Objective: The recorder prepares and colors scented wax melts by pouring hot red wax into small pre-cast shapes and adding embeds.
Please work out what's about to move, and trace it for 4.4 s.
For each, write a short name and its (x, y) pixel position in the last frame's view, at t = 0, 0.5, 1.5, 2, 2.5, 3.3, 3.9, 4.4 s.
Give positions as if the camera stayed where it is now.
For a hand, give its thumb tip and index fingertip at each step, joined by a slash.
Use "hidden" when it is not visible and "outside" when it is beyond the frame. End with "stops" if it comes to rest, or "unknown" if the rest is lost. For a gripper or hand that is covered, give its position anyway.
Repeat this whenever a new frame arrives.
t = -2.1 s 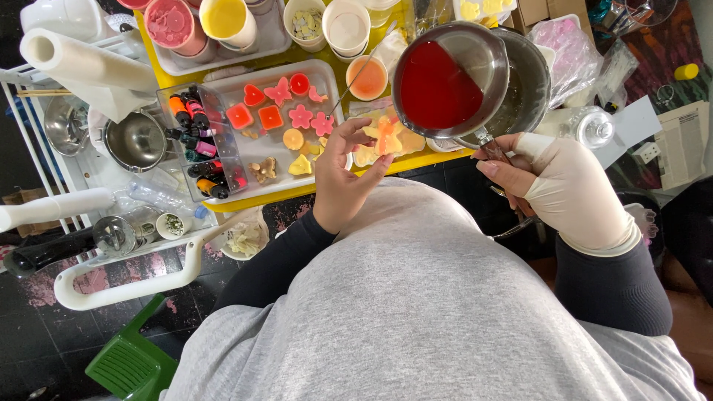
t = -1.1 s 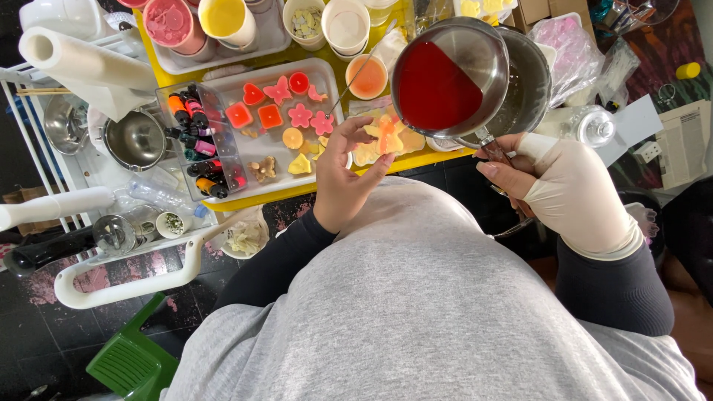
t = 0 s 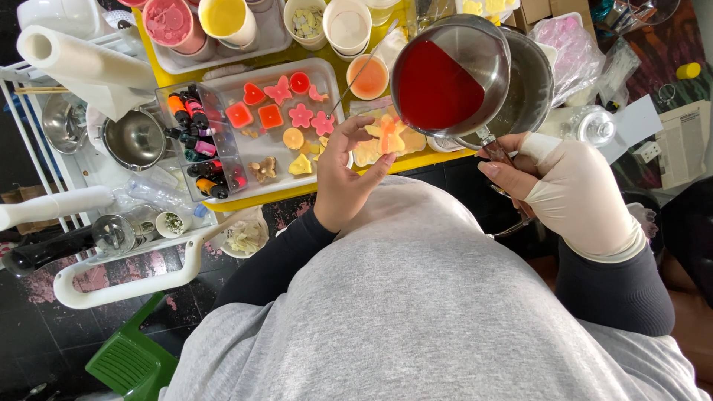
small steel saucepan of red wax: (451, 76) (451, 76) (450, 81) (447, 91) (446, 95) (469, 89) (473, 95) (454, 95)
left hand: (391, 157)/(371, 119) (392, 158)/(372, 120) (384, 163)/(363, 126) (383, 161)/(359, 127) (382, 155)/(357, 125) (388, 157)/(361, 125) (393, 158)/(371, 113) (398, 156)/(364, 123)
right hand: (488, 166)/(484, 152) (487, 167)/(483, 153) (496, 156)/(483, 161) (486, 166)/(473, 170) (480, 174)/(469, 177) (506, 170)/(492, 172) (512, 176)/(497, 177) (490, 177)/(478, 178)

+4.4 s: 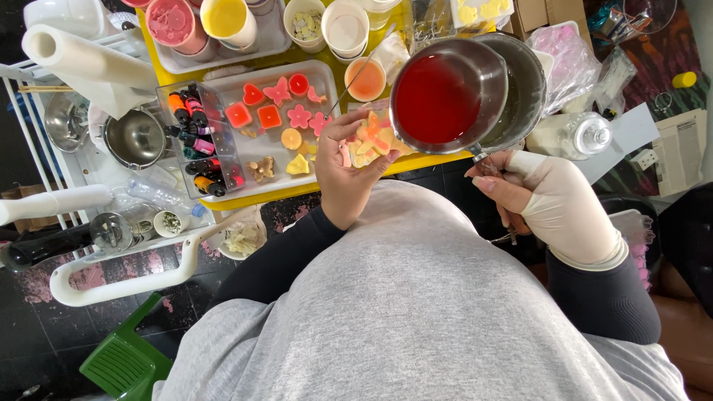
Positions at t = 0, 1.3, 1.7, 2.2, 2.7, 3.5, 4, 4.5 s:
small steel saucepan of red wax: (449, 97) (434, 99) (432, 97) (432, 94) stops
left hand: (394, 157)/(360, 124) (399, 157)/(360, 139) (398, 155)/(360, 137) stops
right hand: (484, 178)/(473, 179) (463, 185)/(462, 178) (462, 185)/(462, 177) (463, 183)/(464, 168) (464, 181)/(464, 164) (466, 175)/(465, 165) stops

